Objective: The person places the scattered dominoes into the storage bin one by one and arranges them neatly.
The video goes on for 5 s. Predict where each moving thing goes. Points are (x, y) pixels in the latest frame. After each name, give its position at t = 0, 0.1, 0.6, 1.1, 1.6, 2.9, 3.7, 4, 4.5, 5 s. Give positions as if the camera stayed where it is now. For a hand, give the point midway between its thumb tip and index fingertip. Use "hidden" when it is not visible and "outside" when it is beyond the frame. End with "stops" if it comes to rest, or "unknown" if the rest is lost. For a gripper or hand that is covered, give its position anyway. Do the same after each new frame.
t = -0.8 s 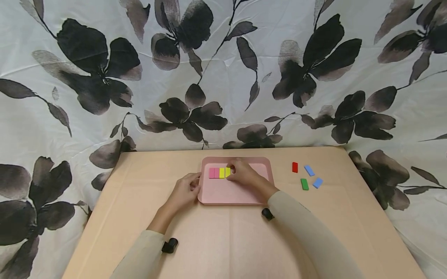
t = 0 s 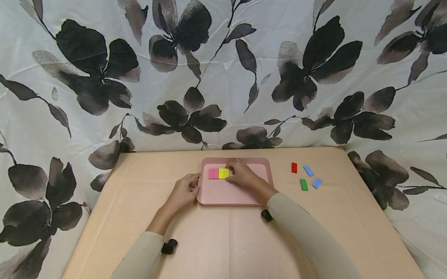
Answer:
right hand: (224, 176) (224, 176) (224, 177) (224, 178) (232, 173) (298, 167) (303, 189) (303, 191) (304, 190) (295, 187)

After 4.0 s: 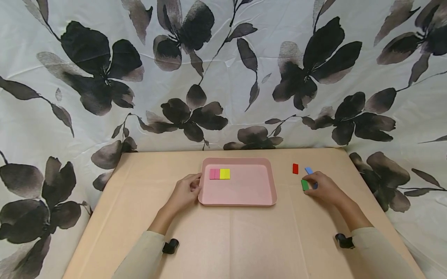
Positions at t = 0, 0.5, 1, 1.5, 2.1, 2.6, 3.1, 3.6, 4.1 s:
green domino: (305, 185) (305, 185) (298, 180) (282, 173) (259, 171) (243, 172) (236, 172) (233, 174) (232, 174)
right hand: (303, 187) (304, 186) (296, 183) (281, 175) (257, 173) (241, 174) (233, 175) (230, 176) (230, 177)

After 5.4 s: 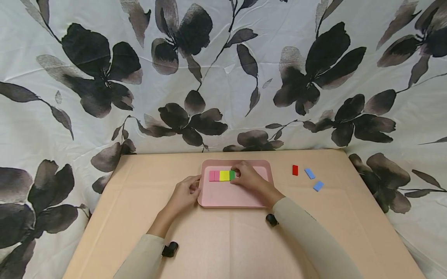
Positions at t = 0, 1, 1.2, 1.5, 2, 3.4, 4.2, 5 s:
green domino: (232, 176) (228, 188) stops
red domino: (295, 170) (295, 170) (295, 170) (295, 170) (295, 170) (283, 192) (275, 196) (241, 197)
left hand: (199, 183) (192, 191) stops
right hand: (230, 178) (249, 179) (262, 178) (281, 181) (294, 185) (296, 188) (290, 187) (268, 183)

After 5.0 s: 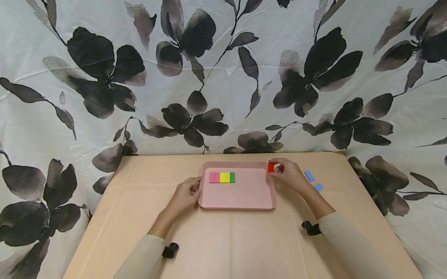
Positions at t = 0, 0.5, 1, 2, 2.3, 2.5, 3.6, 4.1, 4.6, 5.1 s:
red domino: (271, 167) (252, 170) (242, 174) (237, 180) stops
right hand: (269, 169) (249, 171) (239, 176) (235, 182) (235, 181) (235, 182) (234, 183) (236, 181) (251, 174) (281, 171)

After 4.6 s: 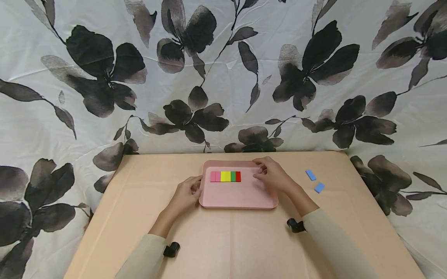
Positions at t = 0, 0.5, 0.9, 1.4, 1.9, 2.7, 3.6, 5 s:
blue domino: (319, 188) (319, 188) (319, 188) (319, 188) (318, 180) (318, 177) (289, 164) (248, 162)
left hand: (200, 184) (200, 183) (201, 182) (201, 181) (201, 180) (201, 180) (202, 178) (205, 175)
right hand: (253, 169) (282, 165) (304, 167) (316, 177) (316, 182) (314, 179) (286, 167) (244, 164)

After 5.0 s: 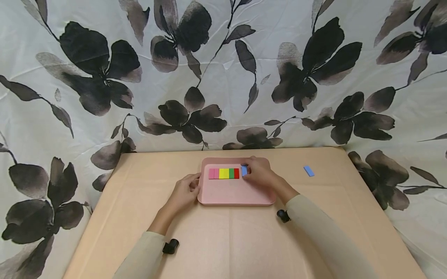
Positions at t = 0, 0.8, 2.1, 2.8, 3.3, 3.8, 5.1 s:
blue domino: (244, 171) (241, 177) (239, 182) (240, 176) stops
right hand: (241, 173) (238, 179) (237, 182) (238, 177) (252, 168) (278, 164) (312, 185)

